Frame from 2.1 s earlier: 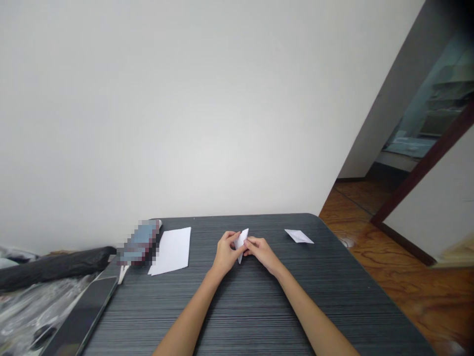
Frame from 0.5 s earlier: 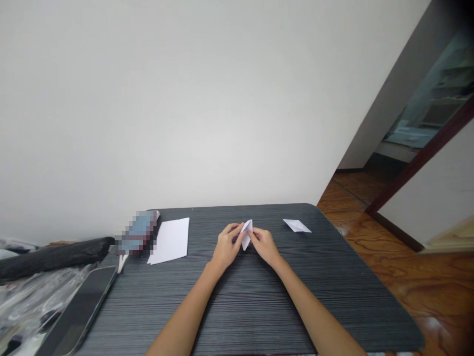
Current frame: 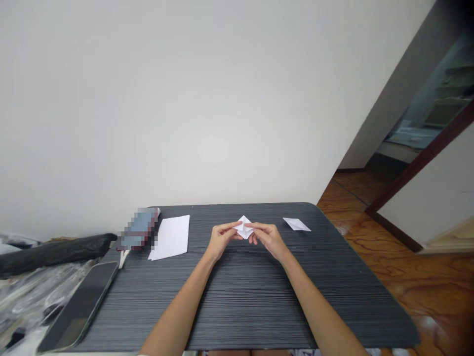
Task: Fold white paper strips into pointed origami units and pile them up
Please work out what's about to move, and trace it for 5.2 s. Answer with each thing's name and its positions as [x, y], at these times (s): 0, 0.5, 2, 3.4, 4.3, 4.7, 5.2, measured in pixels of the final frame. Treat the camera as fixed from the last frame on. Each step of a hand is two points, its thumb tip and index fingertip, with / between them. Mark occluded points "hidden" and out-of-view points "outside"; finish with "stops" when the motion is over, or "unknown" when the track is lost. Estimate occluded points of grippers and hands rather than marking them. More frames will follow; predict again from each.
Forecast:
folded white paper boat: [244, 227] [242, 228] [244, 235] [238, 237] stops
left hand: [237, 229]/[241, 223] [243, 232]/[238, 218] [246, 233]/[243, 231] [233, 224]/[234, 215] [242, 244]/[248, 241] [237, 242]/[239, 243] [237, 240]/[238, 244]
right hand: [253, 229]/[245, 225] [248, 232]/[245, 220] [251, 228]/[246, 230] [241, 241]/[246, 243] [251, 241]/[247, 242] stops

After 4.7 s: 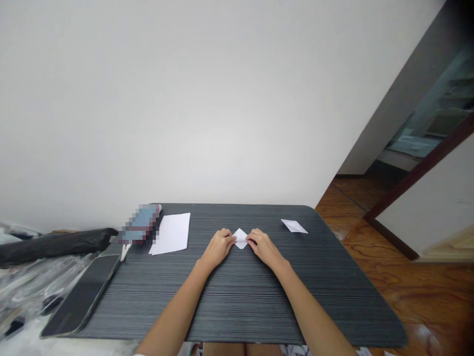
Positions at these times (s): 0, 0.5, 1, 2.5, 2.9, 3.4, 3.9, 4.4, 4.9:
left hand: [236, 240]/[238, 242] [235, 239]/[236, 243] [232, 234]/[234, 236] [236, 241]/[238, 241] [236, 244]/[236, 246] [234, 238]/[236, 239] [230, 238]/[231, 235] [242, 246]/[241, 245] [251, 260]/[245, 244]

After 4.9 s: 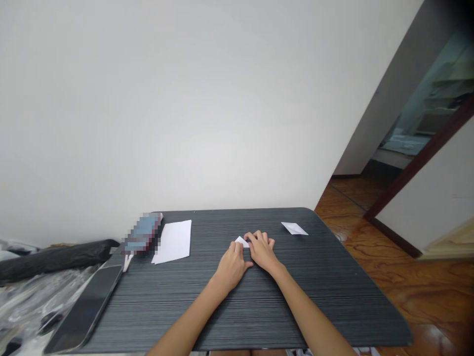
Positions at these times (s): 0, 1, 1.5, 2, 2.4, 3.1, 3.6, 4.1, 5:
left hand: [254, 264]/[247, 249] [240, 237]/[243, 231] [244, 239]/[245, 230] [240, 236]/[244, 231] [236, 232]/[240, 231] [248, 242]/[248, 248] [252, 246]/[251, 251] [243, 238]/[245, 231] [241, 237]/[246, 232]
right hand: [251, 243]/[246, 240] [244, 237]/[241, 237] [242, 236]/[241, 234] [244, 236]/[241, 233] [247, 235]/[242, 233] [245, 235]/[245, 236] [247, 232]/[246, 239] [245, 234]/[242, 236] [247, 244]/[246, 237]

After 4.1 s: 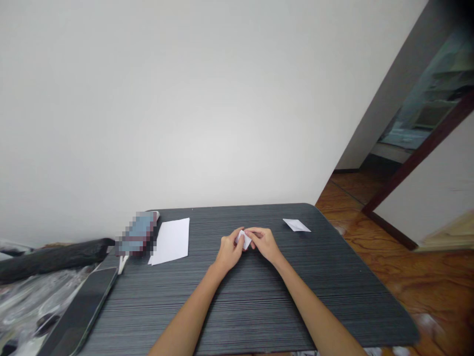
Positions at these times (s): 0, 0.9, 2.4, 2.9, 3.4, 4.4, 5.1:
left hand: [244, 237]/[245, 229] [242, 235]/[246, 230] [246, 240]/[248, 238] [242, 236]/[248, 237] [243, 242]/[249, 237] [244, 242]/[247, 239] [244, 238]/[241, 229]
right hand: [246, 233]/[242, 235] [248, 244]/[247, 236] [247, 240]/[246, 239] [250, 236]/[249, 237] [253, 241]/[252, 236] [252, 241]/[250, 242] [250, 238]/[260, 239]

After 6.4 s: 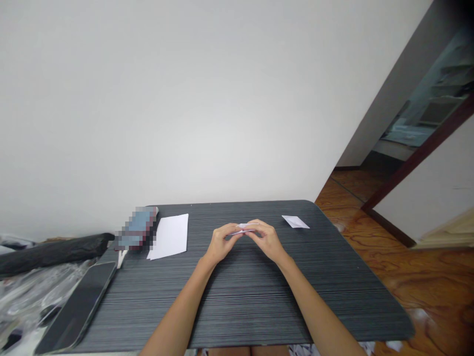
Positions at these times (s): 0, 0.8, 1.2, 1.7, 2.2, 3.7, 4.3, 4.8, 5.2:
folded white paper boat: [243, 227] [243, 230] [241, 231] [241, 230] [242, 230] [287, 235] stops
left hand: [242, 235]/[246, 231] [233, 227]/[236, 220] [241, 234]/[245, 235] [240, 230]/[243, 234] [241, 230]/[243, 235] [193, 220]/[198, 221] [185, 254]/[188, 235] [185, 254]/[187, 241] [184, 226]/[181, 212]
right hand: [247, 233]/[243, 230] [252, 231]/[249, 237] [247, 232]/[245, 230] [245, 231]/[244, 224] [246, 230]/[244, 232] [290, 219]/[285, 216] [260, 229]/[256, 229] [272, 228]/[268, 227] [271, 226]/[266, 224]

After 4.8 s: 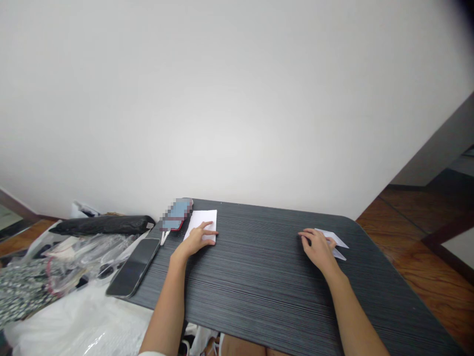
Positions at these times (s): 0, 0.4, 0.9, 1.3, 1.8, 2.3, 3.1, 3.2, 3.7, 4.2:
white paper sheet: [202, 223] [202, 223] [202, 223] [206, 227] [205, 233] [204, 230] stops
left hand: [216, 244]/[218, 233] [215, 219]/[213, 206] [216, 219]/[213, 208] [216, 219]/[213, 208] [216, 217]/[217, 210] [218, 214]/[220, 215] [216, 216]/[218, 218] stops
right hand: [304, 237]/[299, 236] [303, 235]/[297, 232] [302, 234]/[296, 233] [295, 235]/[288, 233] [220, 221]/[218, 219] [219, 217]/[217, 216] [216, 218]/[217, 217] stops

